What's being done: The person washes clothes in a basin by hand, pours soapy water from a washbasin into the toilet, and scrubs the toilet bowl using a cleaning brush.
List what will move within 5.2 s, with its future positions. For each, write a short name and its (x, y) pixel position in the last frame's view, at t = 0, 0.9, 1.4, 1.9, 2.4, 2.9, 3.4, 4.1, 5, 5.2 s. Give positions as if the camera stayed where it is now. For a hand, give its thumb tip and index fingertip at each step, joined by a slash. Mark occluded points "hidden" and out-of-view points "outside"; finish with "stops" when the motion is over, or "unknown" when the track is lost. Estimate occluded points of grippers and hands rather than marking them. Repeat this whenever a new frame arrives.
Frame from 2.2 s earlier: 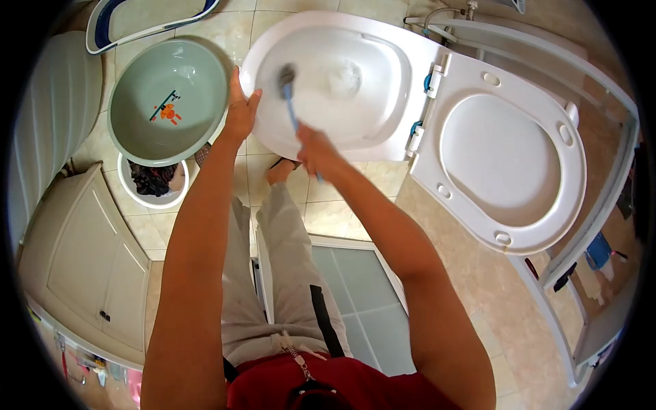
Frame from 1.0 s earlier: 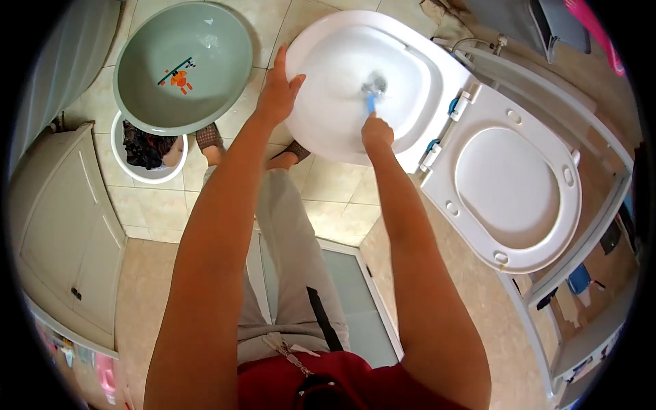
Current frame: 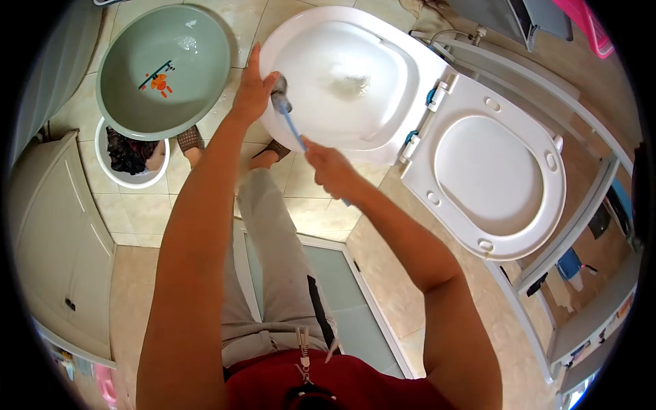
blue-handled toilet brush: (298, 137) (323, 128) (340, 86) (302, 124) (335, 108) (396, 73) (413, 86) (331, 67) (306, 102) (340, 119)
right hand: (310, 155)/(303, 143) (332, 141)/(326, 131) (344, 90)/(338, 81) (306, 132)/(305, 122) (336, 111)/(328, 115) (379, 98)/(397, 79) (394, 103)/(411, 90) (328, 102)/(337, 72) (305, 110)/(302, 100) (338, 133)/(338, 123)

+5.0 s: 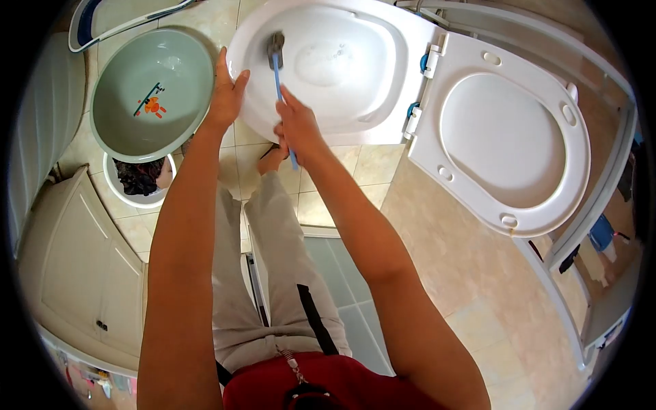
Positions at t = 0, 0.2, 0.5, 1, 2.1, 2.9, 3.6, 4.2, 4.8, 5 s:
blue-handled toilet brush: (280, 94) (330, 104) (341, 78) (409, 48) (375, 82) (376, 69) (382, 112) (340, 114) (315, 125) (313, 108)
right hand: (279, 102)/(277, 93) (329, 119)/(330, 109) (347, 86)/(348, 91) (418, 62)/(419, 59) (379, 89)/(381, 85) (385, 77)/(380, 70) (391, 123)/(386, 110) (358, 119)/(343, 112) (330, 138)/(318, 123) (321, 114)/(315, 110)

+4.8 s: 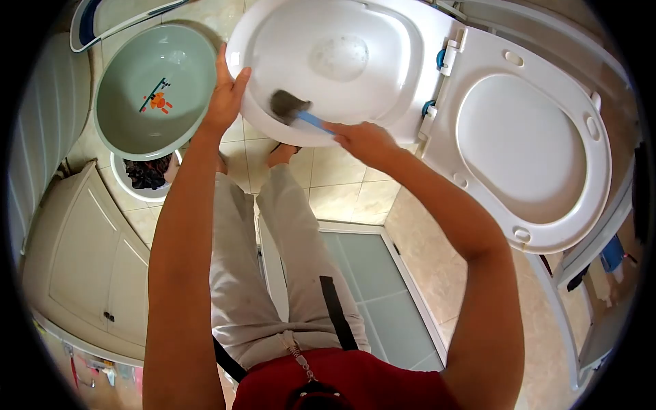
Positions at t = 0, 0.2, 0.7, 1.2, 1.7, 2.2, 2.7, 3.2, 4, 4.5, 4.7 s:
blue-handled toilet brush: (322, 125) (320, 107) (325, 91) (274, 78) (301, 76) (302, 98) (246, 81) (221, 64) (361, 184) (387, 172) (387, 172)
left hand: (246, 69)/(224, 45) (249, 68)/(226, 44) (248, 67)/(227, 43) (247, 70)/(226, 46) (247, 69)/(227, 46) (235, 69)/(227, 49) (171, 93)/(195, 79) (145, 125)/(171, 105) (149, 120)/(174, 108) (236, 85)/(222, 64) (251, 69)/(224, 48)
right hand: (338, 139)/(326, 123) (329, 113)/(322, 108) (317, 97)/(319, 95) (275, 87)/(277, 70) (303, 78)/(303, 62) (302, 107)/(304, 92) (265, 110)/(251, 82) (237, 92)/(229, 68) (368, 206)/(360, 187) (382, 181)/(390, 165) (383, 178)/(391, 163)

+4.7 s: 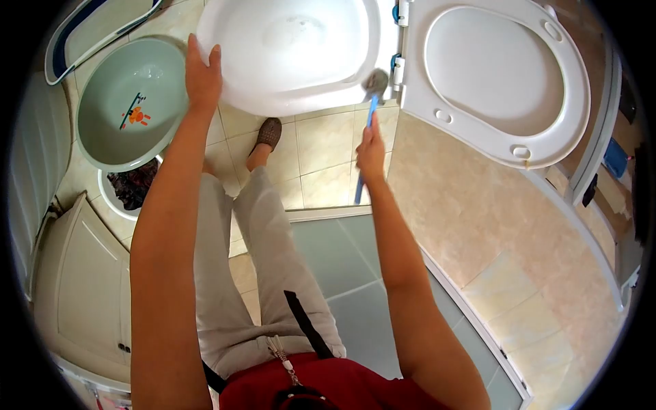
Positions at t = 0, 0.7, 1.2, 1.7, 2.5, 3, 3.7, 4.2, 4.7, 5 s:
blue-handled toilet brush: (369, 125) (359, 82) (288, 53) (447, 36) (550, 190) (561, 176) (572, 142) (561, 135) (353, 100) (304, 43)
left hand: (219, 47)/(192, 35) (222, 41)/(196, 30) (222, 39)/(196, 28) (220, 40)/(195, 29) (217, 64)/(191, 30) (215, 62)/(192, 29) (215, 62)/(191, 30) (217, 64)/(191, 31) (219, 58)/(192, 29) (220, 56)/(191, 28)
right hand: (366, 131)/(372, 116) (355, 86)/(366, 71) (284, 56)/(287, 57) (438, 57)/(459, 32) (541, 203)/(560, 180) (556, 185)/(567, 161) (566, 159)/(574, 135) (553, 143)/(565, 123) (361, 127)/(357, 99) (297, 50)/(297, 54)

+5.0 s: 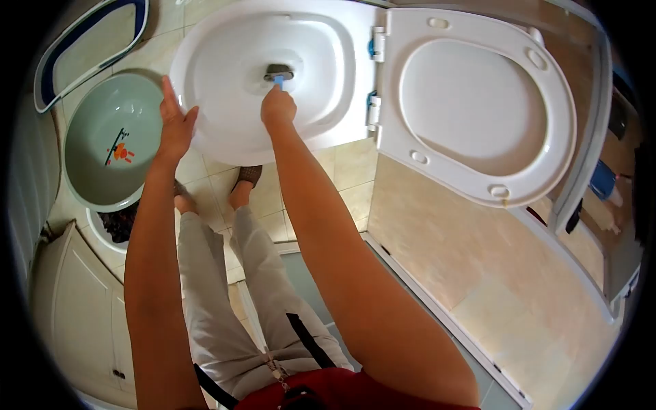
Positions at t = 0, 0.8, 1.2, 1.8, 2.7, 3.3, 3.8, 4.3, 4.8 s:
blue-handled toilet brush: (279, 85) (545, 209) (550, 142) (487, 90) (441, 220) (404, 199) (288, 122) (274, 96) (279, 82)
left hand: (193, 107)/(163, 78) (192, 108)/(164, 76) (191, 107)/(165, 76) (192, 108)/(164, 76) (193, 106)/(166, 76) (194, 106)/(165, 76) (193, 109)/(164, 79) (188, 104)/(165, 77) (186, 92)/(165, 79)
right hand: (272, 93)/(272, 96) (533, 232)/(554, 206) (544, 163)/(558, 128) (481, 112)/(491, 75) (431, 245)/(441, 222) (395, 219)/(402, 194) (306, 145)/(299, 128) (269, 111)/(270, 105) (278, 81)/(279, 88)

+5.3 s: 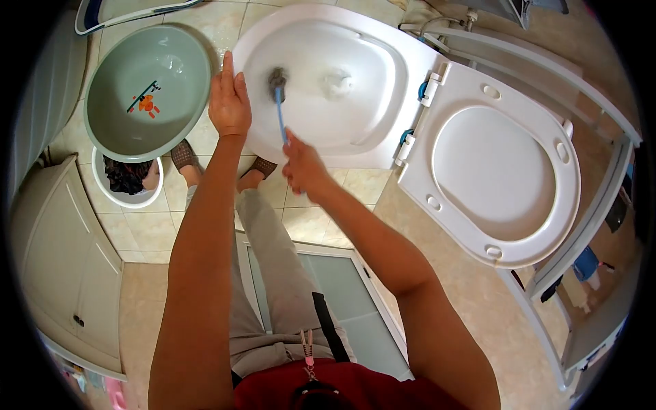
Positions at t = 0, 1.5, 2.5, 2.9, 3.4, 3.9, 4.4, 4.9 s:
blue-handled toilet brush: (282, 127) (272, 118) (270, 106) (264, 118) (290, 98) (292, 119) (324, 95) (275, 156)
right hand: (288, 141)/(286, 131) (283, 139)/(285, 122) (274, 121)/(274, 103) (273, 125)/(263, 127) (303, 93)/(295, 102) (294, 134)/(291, 130) (320, 99)/(320, 102) (291, 174)/(289, 161)

